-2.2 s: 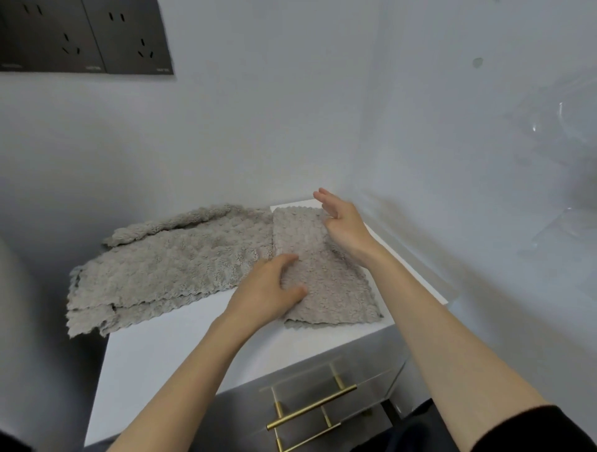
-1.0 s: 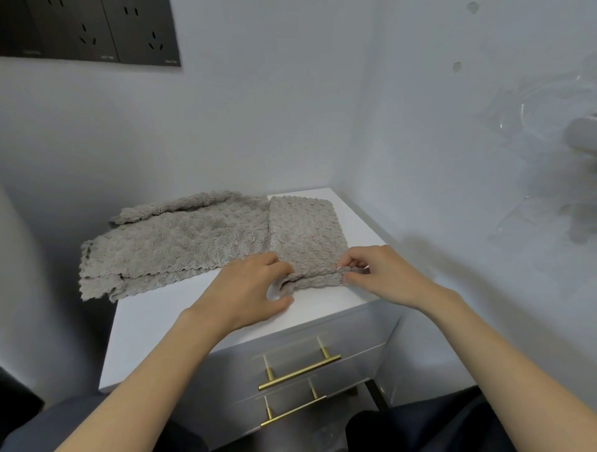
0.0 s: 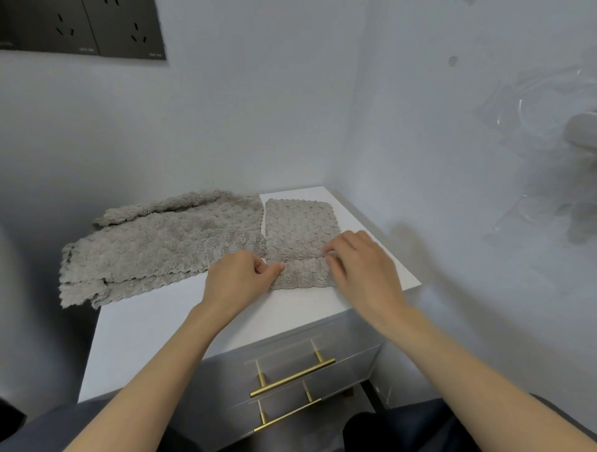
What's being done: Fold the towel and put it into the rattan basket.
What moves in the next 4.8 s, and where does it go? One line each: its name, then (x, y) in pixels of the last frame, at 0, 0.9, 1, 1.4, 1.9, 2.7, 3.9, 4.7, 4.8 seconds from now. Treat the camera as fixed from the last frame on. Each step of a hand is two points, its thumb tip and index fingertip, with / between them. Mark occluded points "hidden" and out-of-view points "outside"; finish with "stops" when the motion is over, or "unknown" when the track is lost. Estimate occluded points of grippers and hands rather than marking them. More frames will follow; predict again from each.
gray textured towel: (302, 244) (305, 244) (305, 243) (308, 244) (311, 249) (310, 250) (317, 256) (311, 253) (312, 251)
left hand: (281, 260)/(257, 286) (281, 267)/(291, 262) (288, 277)/(292, 260) (283, 260)/(275, 272) (283, 258)/(272, 260) (280, 259)/(275, 255) (288, 248)/(266, 267) (290, 257)/(302, 252) (292, 262)/(302, 250)
right hand: (330, 257)/(326, 252) (344, 275)/(324, 252) (343, 271)/(326, 255) (348, 253)/(344, 259) (346, 250)/(360, 249) (330, 279)/(328, 245) (348, 249)/(351, 251) (334, 273)/(319, 256) (327, 280)/(316, 257)

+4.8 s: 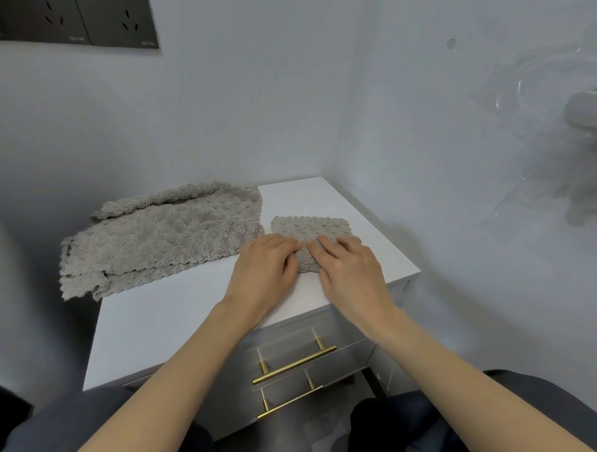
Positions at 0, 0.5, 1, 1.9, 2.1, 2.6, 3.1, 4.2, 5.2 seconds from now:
gray textured towel: (311, 240) (312, 244) (316, 240) (318, 255) (319, 257) (350, 253) (488, 315) outside outside
left hand: (292, 251)/(301, 239) (281, 264)/(292, 230) (281, 242)/(273, 255) (281, 243)/(266, 259) (283, 244)/(267, 258) (305, 240)/(300, 245) (424, 248)/(418, 248) outside outside
right hand: (326, 269)/(315, 246) (341, 262)/(330, 232) (351, 246)/(346, 240) (348, 250)/(362, 257) (347, 247)/(362, 252) (382, 241)/(396, 231) (489, 308)/(476, 272) outside outside

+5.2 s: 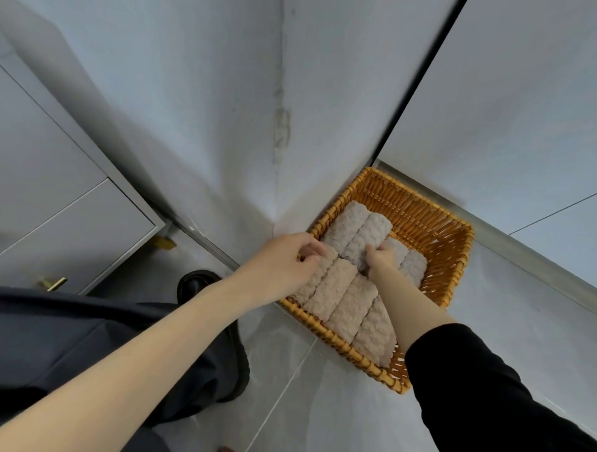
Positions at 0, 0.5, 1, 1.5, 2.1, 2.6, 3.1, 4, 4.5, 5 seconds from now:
gray textured towel: (368, 239) (363, 239) (365, 238) (372, 251) hidden hidden hidden hidden hidden hidden
left hand: (322, 253)/(335, 254) (323, 252)/(336, 256) (322, 254)/(334, 260) (290, 249)/(303, 239) unknown
right hand: (369, 246)/(369, 247) (353, 256)/(373, 233) (365, 249)/(376, 225) (339, 278)/(325, 258) outside unknown

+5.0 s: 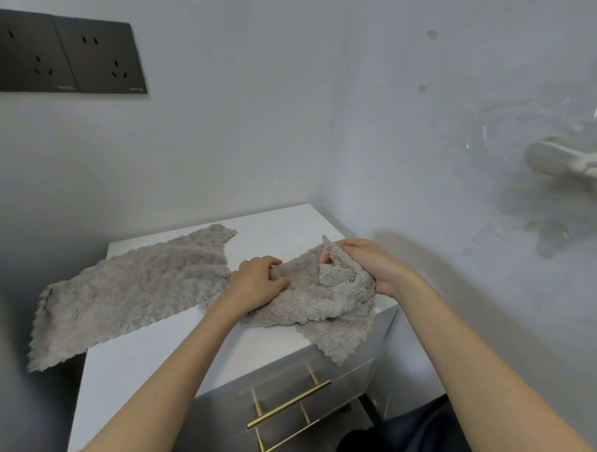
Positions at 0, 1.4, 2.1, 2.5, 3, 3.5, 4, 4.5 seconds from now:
gray textured towel: (317, 296) (264, 275) (281, 241) (299, 288) (302, 293) (301, 292) (305, 287) (306, 288)
left hand: (290, 276)/(279, 266) (194, 257)/(197, 233) (187, 214)/(187, 216) (223, 252)/(214, 258) (230, 268)/(211, 286) (225, 268)/(213, 283) (225, 264)/(219, 277) (221, 266)/(218, 277)
right hand: (326, 250)/(321, 258) (347, 237)/(356, 234) (369, 212)/(361, 222) (362, 233)/(359, 236) (366, 262)/(378, 277) (366, 256)/(372, 265) (366, 248)/(373, 257) (371, 251)/(377, 259)

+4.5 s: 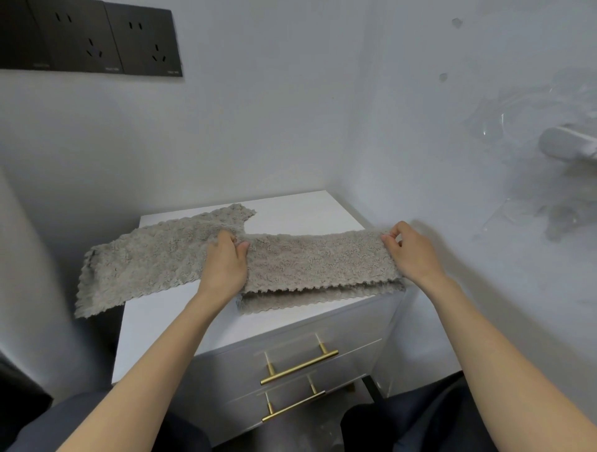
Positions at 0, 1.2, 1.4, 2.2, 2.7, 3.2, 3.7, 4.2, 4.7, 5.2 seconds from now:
gray textured towel: (319, 267) (313, 270) (314, 270) (318, 270) (313, 263) (306, 245) (306, 245) (305, 244) (305, 239) (308, 238)
left hand: (243, 239)/(239, 248) (284, 260)/(272, 237) (273, 258)/(251, 237) (270, 239)/(267, 238) (280, 249)/(267, 250) (291, 259)/(281, 261) (288, 263)/(264, 249) (282, 286)/(292, 272) (289, 269)/(282, 267) (284, 253)/(257, 269)
right hand: (383, 234)/(390, 242) (312, 259)/(313, 237) (339, 257)/(347, 237) (371, 264)/(380, 260) (370, 211)/(361, 193) (313, 203)/(298, 178) (320, 251)/(310, 253) (335, 286)/(312, 275) (334, 262)/(327, 262) (337, 250)/(344, 255)

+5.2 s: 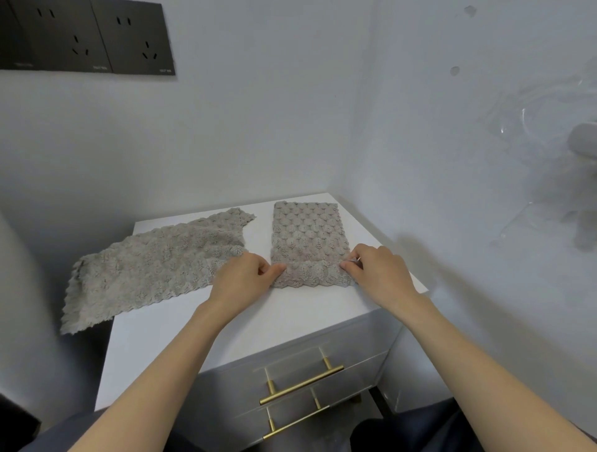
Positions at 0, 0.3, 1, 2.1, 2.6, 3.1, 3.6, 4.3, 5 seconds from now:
gray textured towel: (310, 245) (308, 244) (310, 245) (311, 251) (308, 250) (310, 252) (311, 251) (316, 260) (315, 257)
left hand: (284, 261)/(256, 279) (285, 259)/(263, 283) (279, 261)/(263, 278) (281, 264)/(276, 276) (282, 265)/(276, 264) (282, 265)/(276, 264) (279, 279)/(296, 256) (287, 255)/(275, 275) (285, 259)/(271, 272)
right hand: (341, 257)/(349, 263) (348, 265)/(334, 250) (340, 278)/(327, 251) (349, 257)/(352, 266) (322, 269)/(309, 255) (331, 277)/(320, 254) (357, 276)/(337, 256) (355, 253)/(355, 258) (311, 281)/(295, 252)

